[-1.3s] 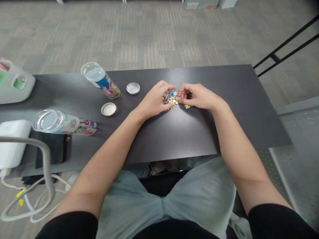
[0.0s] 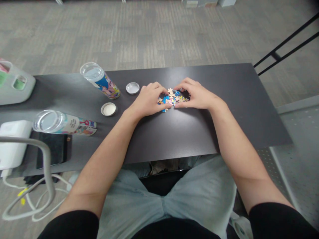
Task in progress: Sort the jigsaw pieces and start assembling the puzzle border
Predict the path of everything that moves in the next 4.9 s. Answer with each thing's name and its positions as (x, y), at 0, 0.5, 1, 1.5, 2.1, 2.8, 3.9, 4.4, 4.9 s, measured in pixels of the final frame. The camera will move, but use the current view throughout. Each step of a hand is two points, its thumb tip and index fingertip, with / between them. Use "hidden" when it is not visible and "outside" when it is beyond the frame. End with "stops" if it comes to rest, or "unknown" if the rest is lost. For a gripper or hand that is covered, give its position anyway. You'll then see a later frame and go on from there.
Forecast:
pile of jigsaw pieces: (173, 99) (172, 101) (169, 102) (172, 102) (174, 102) (175, 102) (174, 102) (174, 101) (178, 104)
left hand: (170, 106)/(167, 97) (167, 101)/(168, 95) (166, 96)/(164, 91) (171, 107)/(170, 99) (172, 105)/(170, 102) (170, 102)/(169, 100) (167, 106)/(163, 96) (168, 104)/(160, 100) (189, 108)/(178, 103)
right hand: (175, 106)/(173, 94) (178, 101)/(176, 98) (172, 103)/(171, 100) (173, 103)/(175, 101) (174, 104)/(174, 101) (174, 102)/(179, 99) (178, 94)/(181, 92) (185, 109)/(187, 99) (175, 103)/(176, 106)

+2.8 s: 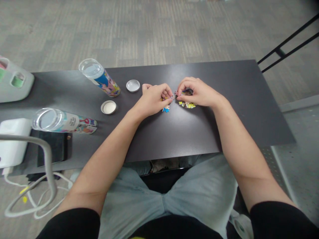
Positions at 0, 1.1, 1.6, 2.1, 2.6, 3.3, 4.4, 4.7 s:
left hand: (171, 100)/(170, 98) (168, 104)/(164, 94) (169, 102)/(161, 97) (191, 107)/(179, 101) (183, 94)/(172, 88) (160, 109)/(153, 98) (173, 115)/(167, 94) (173, 108)/(172, 98)
right hand: (175, 100)/(180, 97) (180, 92)/(183, 90) (187, 107)/(188, 97) (176, 101)/(178, 105) (179, 95)/(180, 102) (182, 107)/(185, 99) (183, 111)/(187, 103) (181, 103)/(184, 103)

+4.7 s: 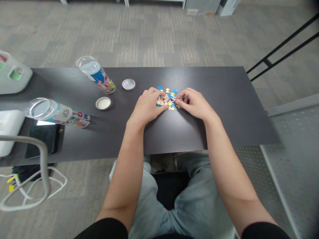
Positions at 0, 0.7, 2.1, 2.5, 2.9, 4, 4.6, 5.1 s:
pile of jigsaw pieces: (168, 100) (167, 100) (166, 92) stops
pale pink jigsaw piece: hidden hidden (166, 105) (167, 112) (189, 110) hidden (199, 105) (199, 105)
yellow and blue jigsaw piece: hidden hidden hidden (147, 105) (151, 107) (162, 124) (156, 123) (156, 123)
yellow jigsaw piece: hidden hidden hidden hidden (179, 105) (178, 105) (165, 124) (165, 124)
golden yellow jigsaw piece: hidden hidden (161, 104) (161, 104) (161, 104) (161, 104) (161, 104) (167, 111)
left hand: (166, 108)/(166, 99) (162, 111)/(157, 94) (152, 113)/(149, 98) (149, 109)/(147, 101) (149, 111)/(151, 107) (162, 123)/(158, 114) (159, 104)/(155, 102) (158, 99)/(154, 100)
right hand: (174, 103)/(177, 103) (172, 107)/(176, 94) (169, 111)/(166, 109) (169, 114)/(168, 112) (189, 112)/(190, 109) (178, 108)/(177, 104) (165, 119)/(165, 117) (170, 115)/(164, 112)

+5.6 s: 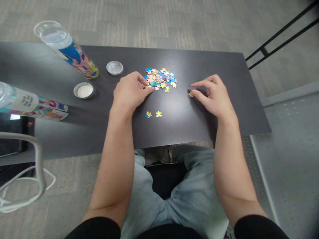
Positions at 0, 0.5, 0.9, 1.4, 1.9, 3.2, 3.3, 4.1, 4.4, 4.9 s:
yellow and white jigsaw piece: (167, 89) (168, 95) (171, 98) (169, 106) (164, 115) stops
blue, red and yellow jigsaw piece: hidden (153, 93) (156, 96) (158, 93) (159, 106) (156, 115) stops
greenish patterned jigsaw piece: hidden hidden hidden hidden hidden (153, 97) (156, 98) (152, 109) stops
pink and white jigsaw piece: hidden hidden hidden hidden hidden hidden hidden (158, 91) (162, 96) (166, 99)
left hand: (151, 92)/(145, 88) (154, 97)/(151, 94) (156, 97)/(153, 94) (158, 94)/(157, 90) (158, 104)/(153, 97) (151, 102)/(153, 98) (148, 105)/(152, 102) (147, 93)/(143, 90) (147, 95)/(147, 91) (144, 95)/(146, 89)
right hand: (191, 92)/(189, 87) (166, 98)/(166, 93) (168, 103)/(168, 98) (170, 106)/(169, 102) (172, 98)/(172, 92) unknown

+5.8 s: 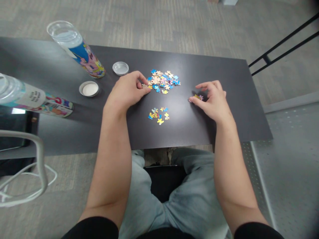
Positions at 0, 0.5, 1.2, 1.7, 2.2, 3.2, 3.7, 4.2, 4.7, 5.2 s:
orange-yellow jigsaw piece: (150, 87) (155, 97) (156, 111) stops
cream and yellow jigsaw piece: (164, 92) (164, 92) (162, 106) stops
blue and orange jigsaw piece: hidden hidden hidden (146, 88) (148, 99) (150, 110) (148, 113) stops
blue and pink jigsaw piece: hidden hidden hidden (168, 88) (174, 83) (191, 97) hidden hidden hidden hidden
pale blue jigsaw piece: hidden hidden hidden hidden hidden hidden (161, 91) (169, 104) stops
left hand: (148, 93)/(146, 87) (152, 97)/(150, 95) (147, 93)/(142, 85) (146, 94)/(145, 88) (148, 98)/(147, 91) (149, 109)/(146, 99) (153, 91)/(148, 90) (157, 90)/(148, 89) (157, 91)/(149, 91) (157, 91)/(150, 93)
right hand: (187, 99)/(194, 90) (176, 98)/(175, 92) (165, 109)/(161, 108) (170, 92)/(166, 87) (174, 83)/(172, 87) (193, 99)/(188, 99) (164, 101)/(157, 93) (171, 105)/(166, 103) (172, 100)/(167, 90) (171, 99)/(169, 88)

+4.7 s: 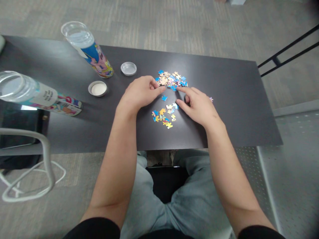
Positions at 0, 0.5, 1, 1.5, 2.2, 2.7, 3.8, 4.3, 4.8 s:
blue jigsaw piece: hidden (175, 88) (179, 92) (178, 96) hidden hidden hidden hidden hidden
blue jigsaw piece: hidden hidden (173, 89) (173, 89) (173, 89) (198, 95) hidden hidden hidden
right hand: (178, 101)/(173, 91) (177, 100)/(175, 88) (180, 101)/(176, 92) (182, 98)/(179, 98) (176, 102)/(171, 93) (196, 101)/(194, 101) (184, 99)/(177, 92) (180, 97)/(173, 89) (185, 101)/(174, 92)

